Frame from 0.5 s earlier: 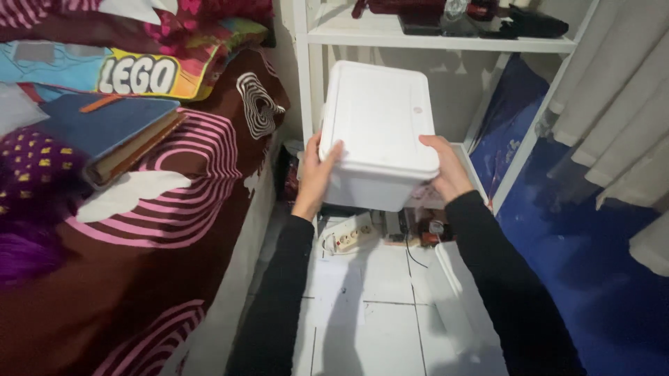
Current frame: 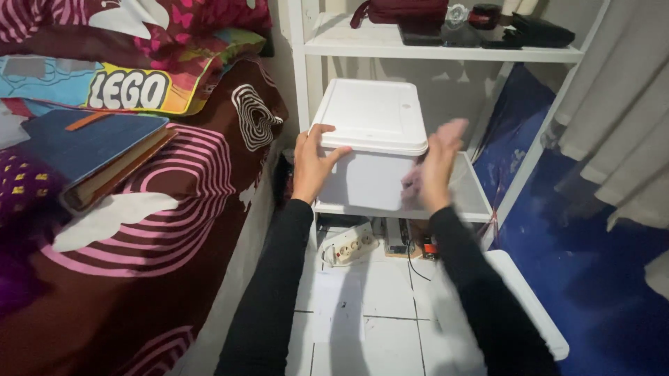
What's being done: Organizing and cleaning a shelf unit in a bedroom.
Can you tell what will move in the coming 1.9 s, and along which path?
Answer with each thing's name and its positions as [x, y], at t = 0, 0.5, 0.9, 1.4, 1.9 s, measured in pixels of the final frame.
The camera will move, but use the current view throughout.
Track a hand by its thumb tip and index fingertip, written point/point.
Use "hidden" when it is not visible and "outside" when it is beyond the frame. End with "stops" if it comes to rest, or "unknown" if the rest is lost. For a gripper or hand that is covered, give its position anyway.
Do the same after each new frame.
white lidded plastic box: [370, 144] [369, 140] [366, 146] [347, 143] [344, 144]
pink cleaning cloth: [431, 162] [359, 203] [412, 195] [371, 213] [340, 221]
left hand: [350, 151]/[331, 131] [348, 148]/[320, 134] [347, 153]/[320, 139] [357, 166]/[303, 136] [361, 169]/[347, 148]
right hand: [431, 138]/[441, 139] [350, 208]/[341, 192] [416, 181]/[424, 171] [374, 198]/[361, 195] [362, 199]/[352, 189]

